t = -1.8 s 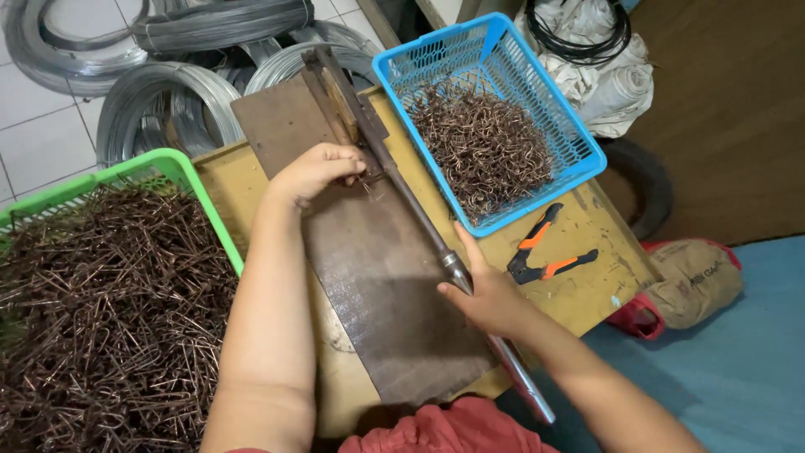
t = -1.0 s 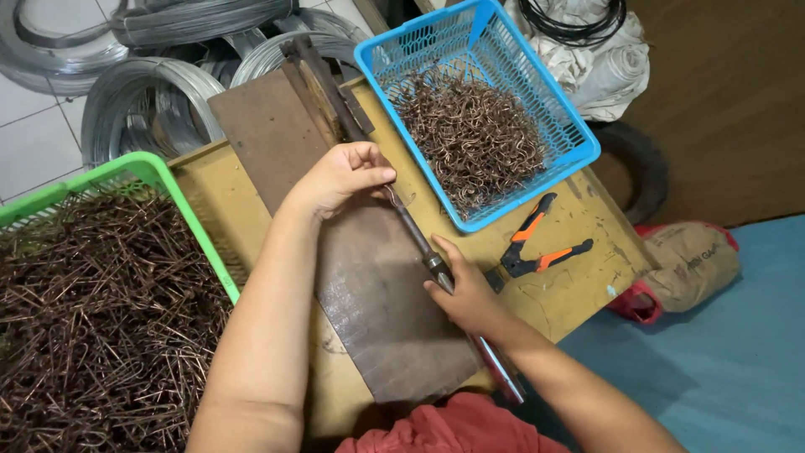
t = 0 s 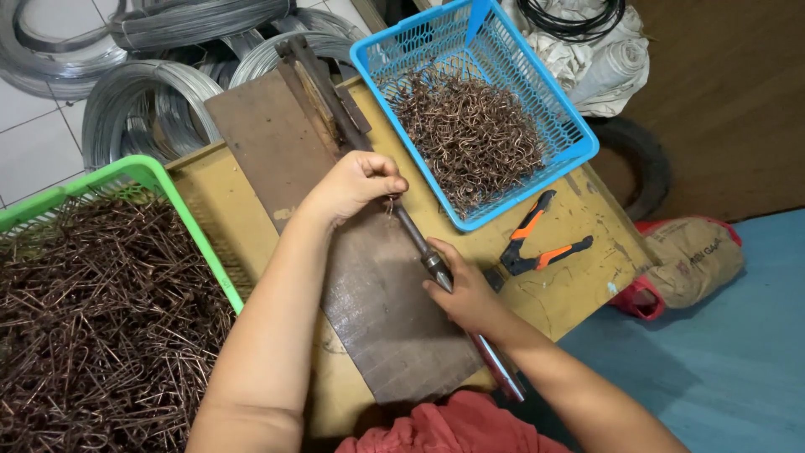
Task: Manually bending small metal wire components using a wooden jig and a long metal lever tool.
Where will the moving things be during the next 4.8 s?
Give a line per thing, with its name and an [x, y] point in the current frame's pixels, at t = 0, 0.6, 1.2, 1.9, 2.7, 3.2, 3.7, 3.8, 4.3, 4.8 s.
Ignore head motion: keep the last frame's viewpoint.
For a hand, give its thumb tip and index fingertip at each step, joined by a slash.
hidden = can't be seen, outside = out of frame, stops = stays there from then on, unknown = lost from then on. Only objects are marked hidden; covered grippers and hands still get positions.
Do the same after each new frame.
small copper wire piece: [391, 203] [405, 191] hidden hidden hidden hidden hidden hidden hidden hidden
left hand: [411, 185]/[399, 187] [415, 188]/[414, 187] [446, 98]/[434, 34] [217, 305]/[195, 283] [217, 333]/[206, 312] [223, 327]/[218, 300] [192, 311]/[188, 285] [173, 314]/[167, 280] [212, 314]/[193, 285] [192, 313]/[183, 304]

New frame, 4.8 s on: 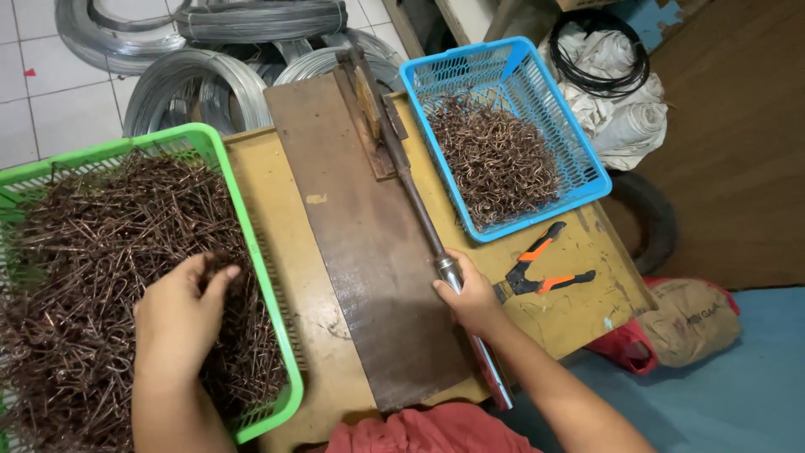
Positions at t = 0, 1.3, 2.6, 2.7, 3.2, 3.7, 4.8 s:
long metal lever: [430, 233] [428, 231] [426, 235] [425, 235] [429, 228] [449, 184] [440, 209]
small copper wire piece: hidden hidden [182, 250] [186, 253] [237, 233] [350, 137] [362, 132]
left hand: [228, 274]/[219, 266] [201, 253]/[191, 235] [210, 253]/[162, 211] [209, 257]/[194, 235] [253, 236]/[250, 225] [321, 123]/[309, 132] [355, 125]/[346, 131]
right hand: [440, 286]/[445, 254] [435, 287]/[444, 255] [433, 288]/[441, 258] [434, 288]/[441, 258] [431, 282]/[444, 246] [472, 243]/[479, 182] [459, 271]/[469, 219]

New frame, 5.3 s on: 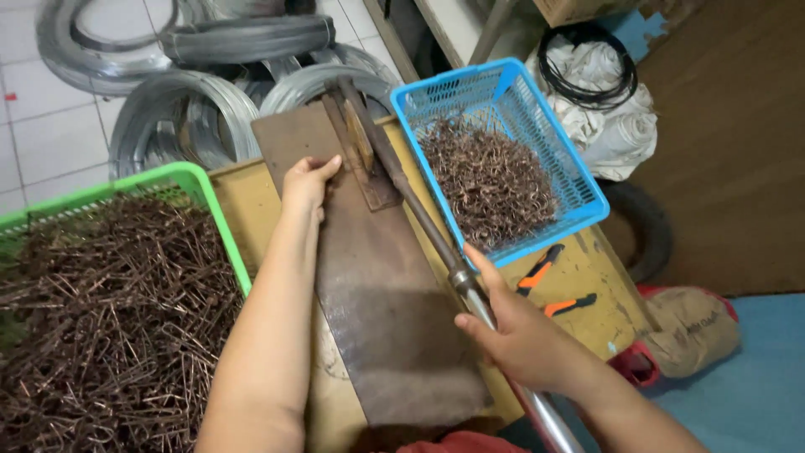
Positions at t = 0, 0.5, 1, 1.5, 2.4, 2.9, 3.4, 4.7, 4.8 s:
long metal lever: [439, 242] [433, 249] [430, 256] [428, 262] [417, 268] [416, 268] [419, 264] [436, 246] [427, 256]
small copper wire piece: [343, 164] [355, 163] [353, 156] [360, 166] [360, 166] [360, 166] [360, 166] [356, 225] [353, 214]
left hand: [336, 160]/[331, 166] [345, 158]/[342, 162] [345, 148]/[335, 154] [354, 143]/[332, 145] [461, 256]/[471, 214] [464, 253]/[470, 208] [342, 176]/[306, 154] [361, 192]/[353, 202] [359, 189]/[347, 199]
right hand: [468, 324]/[467, 246] [457, 332]/[460, 254] [447, 318]/[458, 252] [437, 328]/[461, 253] [435, 327]/[434, 268] [431, 322]/[433, 269] [429, 324]/[453, 259] [454, 323]/[469, 248] [444, 328]/[459, 260]

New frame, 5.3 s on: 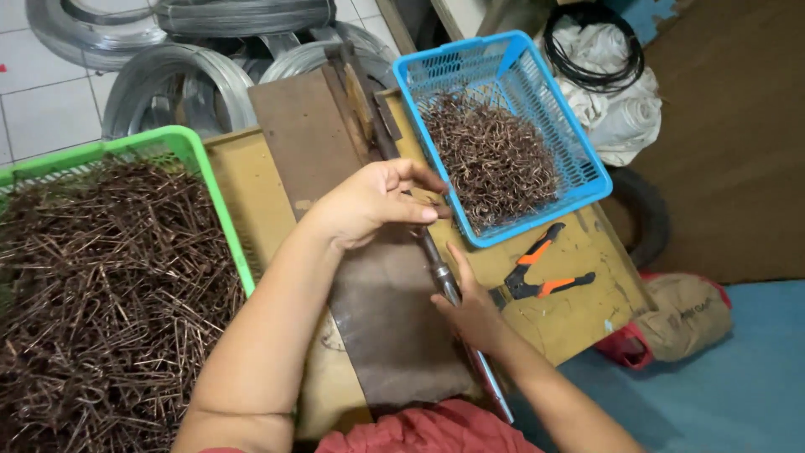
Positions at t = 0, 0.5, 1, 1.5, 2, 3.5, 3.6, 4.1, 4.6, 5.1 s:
long metal lever: [425, 239] [429, 247] [428, 242] [422, 240] [423, 241] [416, 244] [411, 243] [438, 214] [434, 217] [432, 220]
small copper wire piece: [425, 211] [439, 238] [430, 205] hidden hidden hidden hidden hidden hidden hidden
small copper wire piece: hidden hidden hidden hidden hidden [250, 227] [272, 237] [348, 140] [361, 136] [362, 135]
left hand: [434, 220]/[441, 184] [446, 263]/[453, 226] [418, 206]/[434, 186] [484, 146]/[463, 119] [406, 276]/[378, 211] [244, 250]/[247, 235] [268, 244]/[267, 229] [338, 145]/[337, 141] [350, 136]/[348, 132] [358, 134]/[350, 131]
right hand: [434, 301]/[448, 244] [434, 300]/[450, 241] [438, 302]/[450, 246] [431, 304]/[441, 250] [426, 306]/[441, 255] [428, 307]/[441, 255] [427, 307]/[440, 253] [461, 282]/[469, 214] [456, 290]/[464, 224] [455, 295]/[460, 229]

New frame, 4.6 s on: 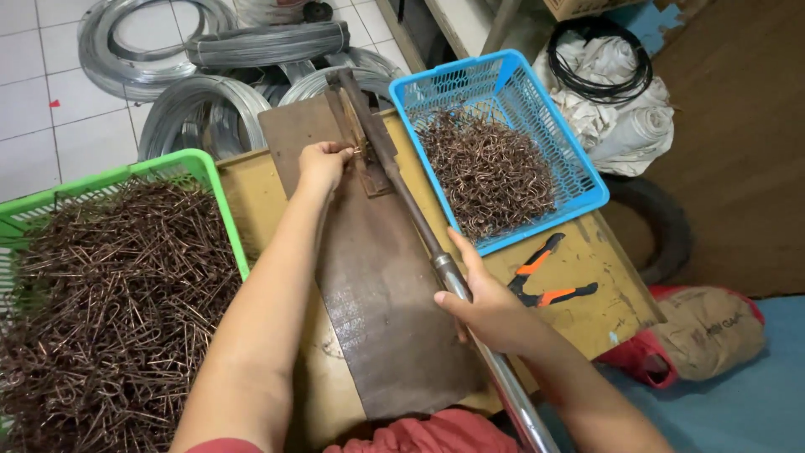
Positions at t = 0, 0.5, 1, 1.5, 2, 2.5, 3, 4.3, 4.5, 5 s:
long metal lever: [423, 226] [420, 229] [422, 230] [420, 235] [421, 237] [417, 241] [414, 245] [413, 244] [415, 245] [419, 209]
left hand: [347, 150]/[346, 147] [354, 148]/[347, 145] [342, 152]/[339, 148] [349, 158]/[349, 151] [348, 156]/[344, 148] [467, 239]/[478, 206] [462, 241]/[473, 198] [342, 156]/[320, 128] [349, 152]/[348, 147] [349, 150]/[348, 150]
right hand: [445, 299]/[453, 232] [444, 304]/[449, 237] [447, 302]/[454, 240] [441, 304]/[452, 241] [436, 303]/[455, 243] [430, 305]/[447, 243] [433, 304]/[443, 243] [420, 302]/[446, 242] [419, 301]/[440, 256] [446, 282]/[463, 223]

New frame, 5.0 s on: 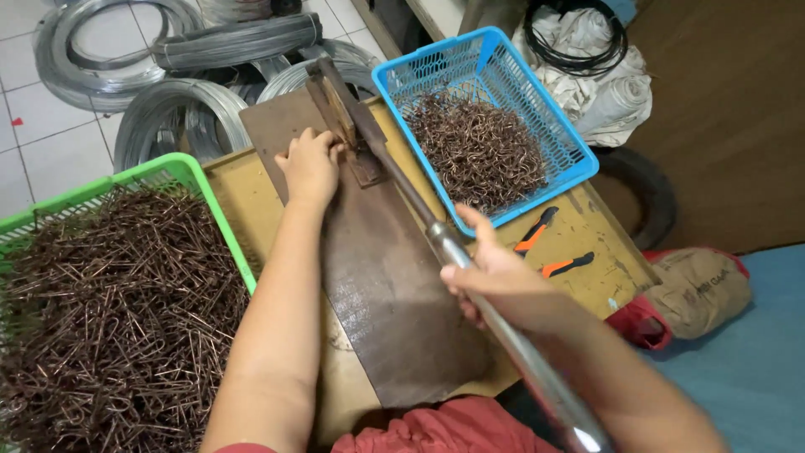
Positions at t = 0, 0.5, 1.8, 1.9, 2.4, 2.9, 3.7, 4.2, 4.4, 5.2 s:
long metal lever: [415, 201] [422, 196] [411, 239] stops
small copper wire piece: [343, 146] [378, 190] [414, 199] [414, 198] [411, 212] [425, 204] hidden hidden hidden hidden
left hand: [339, 147]/[337, 147] [361, 197]/[357, 198] [412, 208]/[419, 173] [412, 205]/[418, 185] [405, 211]/[407, 193] [423, 220]/[429, 201] [295, 264]/[290, 222] [232, 340]/[232, 323] [242, 348]/[241, 331] [163, 284]/[187, 281]
right hand: [447, 272]/[459, 211] [454, 272]/[459, 204] [428, 309]/[435, 253] [429, 309]/[435, 253] [430, 311]/[435, 254] [428, 310]/[433, 256] [429, 310]/[430, 264] stops

